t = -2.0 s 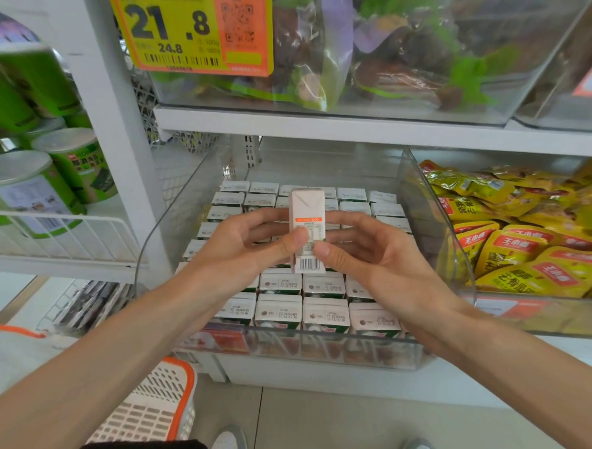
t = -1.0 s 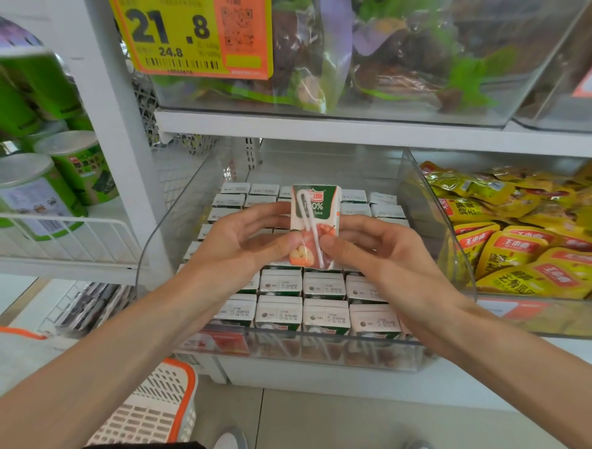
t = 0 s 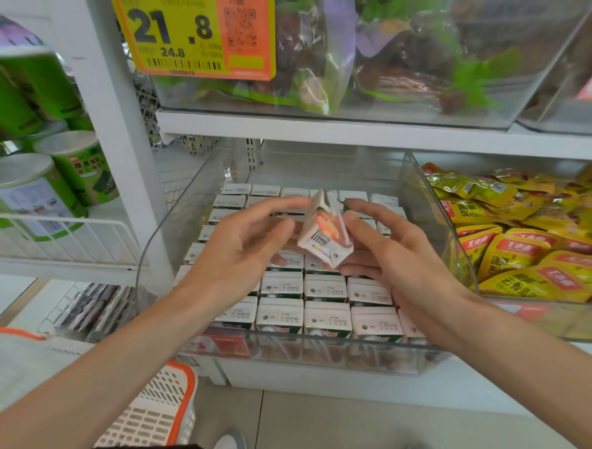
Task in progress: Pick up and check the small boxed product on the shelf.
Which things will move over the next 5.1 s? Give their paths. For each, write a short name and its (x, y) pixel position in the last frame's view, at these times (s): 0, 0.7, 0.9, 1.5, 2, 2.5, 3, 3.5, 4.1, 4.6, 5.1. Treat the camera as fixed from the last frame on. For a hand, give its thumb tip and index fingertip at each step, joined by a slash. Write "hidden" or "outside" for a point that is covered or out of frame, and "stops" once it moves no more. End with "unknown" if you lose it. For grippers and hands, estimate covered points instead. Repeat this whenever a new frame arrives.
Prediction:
small apple juice carton: (325, 231) (324, 217) (315, 222) (308, 227) (294, 234) (261, 199) (253, 219) (260, 217) stops
small apple juice carton: hidden hidden hidden hidden hidden hidden hidden (292, 222) (294, 208) (316, 227) (330, 237)
left hand: (293, 224)/(308, 196) (305, 236)/(308, 194) (313, 260)/(309, 217) (311, 265)/(300, 216) (275, 262)/(274, 200) (242, 259)/(250, 240) (252, 264)/(256, 253) (252, 263)/(261, 256) (252, 251)/(261, 230) (308, 241)/(316, 213) (303, 237)/(320, 219)
right hand: (345, 215)/(341, 204) (336, 214)/(346, 196) (315, 221)/(325, 207) (306, 256)/(315, 200) (318, 238)/(304, 202) (265, 199)/(268, 167) (261, 225)/(257, 216) (296, 227)/(294, 210) (300, 210)/(293, 180) (337, 233)/(344, 194) (353, 246)/(354, 231)

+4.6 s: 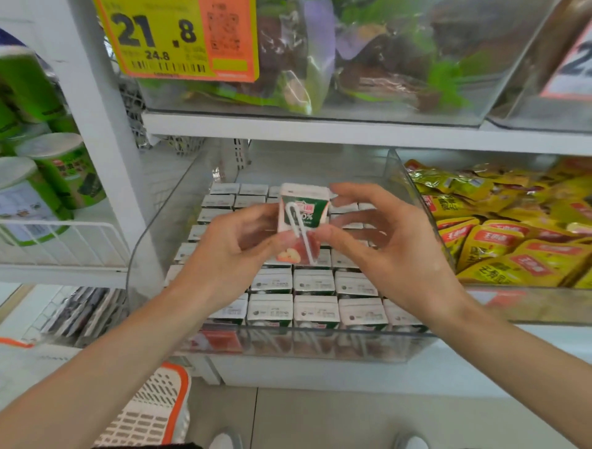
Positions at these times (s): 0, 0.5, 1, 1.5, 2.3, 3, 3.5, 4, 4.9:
small apple juice carton: (302, 223) (317, 233) (311, 234) (314, 232) (313, 230) (319, 229) (316, 233) (315, 237) (313, 226)
left hand: (296, 237)/(302, 210) (290, 234)/(307, 216) (309, 240)/(320, 225) (305, 237)/(305, 225) (304, 242)/(300, 215) (298, 235)/(302, 218) (309, 241)/(305, 221) (311, 248)/(314, 223) (322, 265)/(316, 203)
right hand: (322, 228)/(329, 191) (339, 241)/(340, 227) (321, 246)/(320, 231) (325, 241)/(326, 221) (327, 243)/(333, 229) (338, 238)/(337, 225) (319, 246)/(325, 229) (322, 244)/(306, 228) (321, 257)/(330, 219)

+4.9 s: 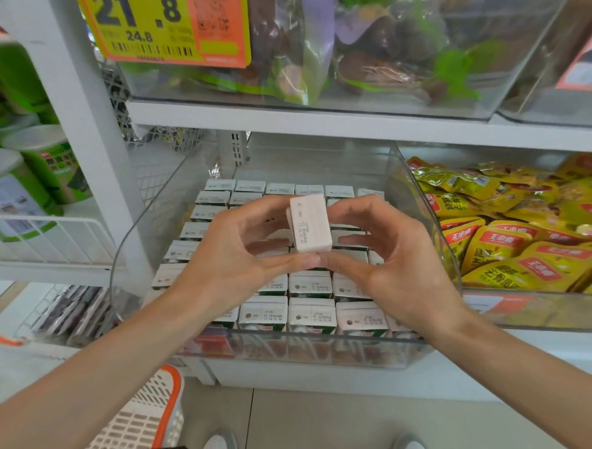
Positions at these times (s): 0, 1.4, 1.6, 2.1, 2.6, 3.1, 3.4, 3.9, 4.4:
small apple juice carton: (310, 225) (325, 233) (324, 234) (320, 234) (322, 230) (327, 226) (323, 225) (292, 224) (276, 195)
left hand: (318, 266)/(313, 200) (336, 278)/(332, 197) (320, 257)/(325, 202) (318, 261)/(319, 199) (315, 265)/(317, 200) (326, 267)/(315, 197) (327, 257)/(318, 204) (291, 239)/(296, 192) (256, 256)/(263, 244)
right hand: (317, 257)/(328, 217) (344, 214)/(328, 207) (335, 216)/(317, 241) (335, 220)/(316, 228) (342, 216)/(317, 220) (325, 227)/(313, 223) (309, 263)/(323, 206) (304, 222)/(291, 181) (285, 178)/(287, 161)

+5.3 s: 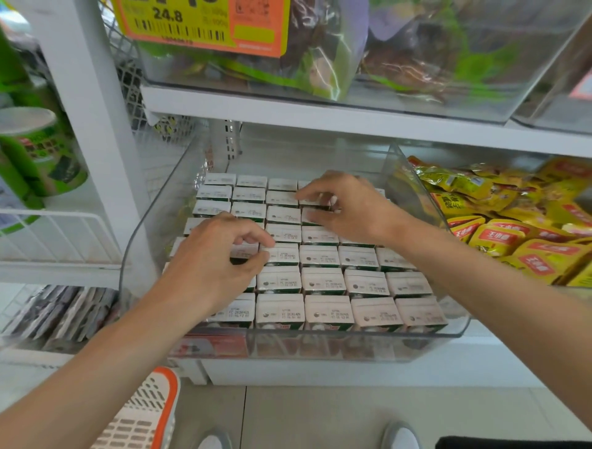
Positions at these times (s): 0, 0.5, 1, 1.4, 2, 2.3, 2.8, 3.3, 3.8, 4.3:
small juice carton with orange print: (316, 216) (318, 215) (334, 192) (342, 230) (343, 228) (344, 237) (341, 221) (339, 230) (333, 238) (337, 232)
left hand: (268, 250)/(278, 244) (270, 253)/(280, 245) (298, 234)/(289, 193) (331, 240)/(336, 206) (324, 241)/(326, 202) (344, 265)/(339, 219) (346, 263)/(333, 208) (327, 256)/(324, 205) (314, 262)/(321, 216) (342, 267)/(329, 206)
right hand: (307, 213)/(296, 198) (321, 220)/(321, 204) (349, 187)/(348, 166) (364, 221)/(355, 199) (356, 237)/(350, 220) (336, 237)/(327, 224) (357, 224)/(340, 196) (355, 252)/(351, 211) (342, 247)/(337, 209) (353, 228)/(349, 204)

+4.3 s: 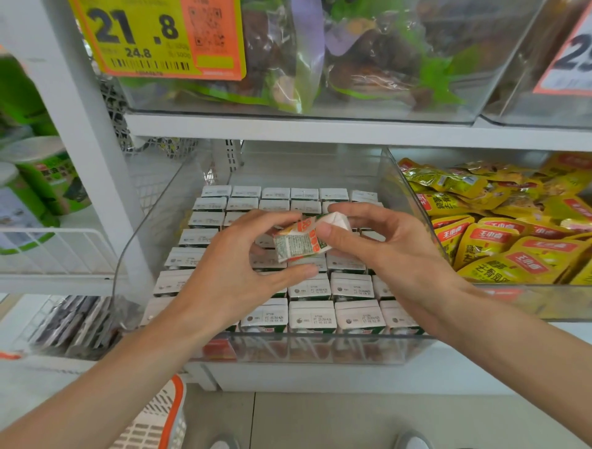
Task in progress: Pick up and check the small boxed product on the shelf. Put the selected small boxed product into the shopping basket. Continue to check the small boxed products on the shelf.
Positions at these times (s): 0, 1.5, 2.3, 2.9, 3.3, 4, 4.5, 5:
small juice carton with orange print: (311, 237) (60, 433) (173, 425) hidden hidden hidden hidden hidden
small apple juice carton: (339, 223) (339, 223) (339, 223) (339, 223) (339, 223) (339, 223) (343, 209) (326, 216)
left hand: (317, 271)/(308, 213) outside/(19, 434) (170, 444)/(155, 406) (42, 350)/(40, 331) (284, 264)/(289, 256) (321, 232)/(333, 214) (334, 214)/(334, 197) (329, 241)/(323, 190)
right hand: (325, 233)/(329, 209) (28, 410)/outside (138, 403)/(126, 392) (80, 404)/(49, 387) (345, 263)/(326, 258) (370, 252)/(358, 246) (366, 225)/(361, 203) (342, 223)/(342, 195)

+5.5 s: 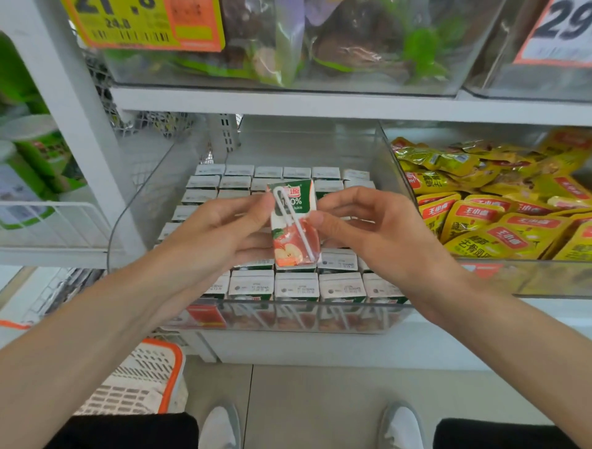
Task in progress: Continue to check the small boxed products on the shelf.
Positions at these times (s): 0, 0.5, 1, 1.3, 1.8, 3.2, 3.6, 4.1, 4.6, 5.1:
small apple juice carton: (295, 224) (297, 225) (306, 208) (300, 217) (310, 214) (301, 215) (306, 215) (307, 213) (312, 220) (318, 205)
left hand: (274, 202)/(296, 206) (274, 219)/(296, 209) (292, 205)/(310, 196) (298, 213)/(310, 205) (294, 212)/(296, 179) (302, 213)/(310, 195) (301, 222)/(297, 194) (292, 217)/(291, 194) (299, 231)/(301, 195) (292, 198)/(297, 158)
right hand: (315, 218)/(320, 211) (319, 223)/(319, 226) (336, 210)/(326, 220) (315, 227)/(316, 227) (321, 224)/(321, 206) (309, 215)/(313, 195) (319, 215)/(311, 195) (328, 211)/(320, 202) (316, 236)/(316, 199) (334, 192)/(337, 165)

